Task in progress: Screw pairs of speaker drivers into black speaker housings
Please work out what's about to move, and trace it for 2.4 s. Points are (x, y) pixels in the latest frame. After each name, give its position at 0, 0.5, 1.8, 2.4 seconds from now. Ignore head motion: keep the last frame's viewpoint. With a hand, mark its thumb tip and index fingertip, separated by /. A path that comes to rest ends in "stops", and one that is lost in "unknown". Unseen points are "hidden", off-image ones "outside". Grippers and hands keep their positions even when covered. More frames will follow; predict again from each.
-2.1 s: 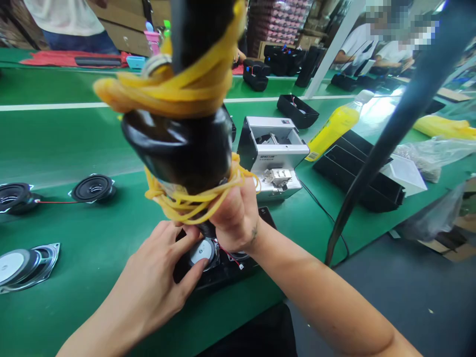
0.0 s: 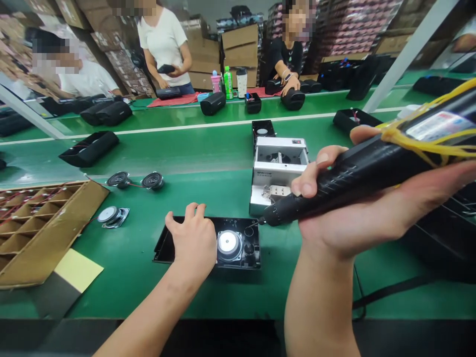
black electric screwdriver with yellow rubber bands: (376, 162) (373, 166) (387, 161) (369, 180)
left hand: (202, 232)/(209, 235) (205, 226)/(206, 234) (205, 227)/(206, 232) (203, 225)/(205, 225)
right hand: outside/(353, 133) (462, 151)/(357, 141) (475, 156)/(345, 143) outside/(362, 149)

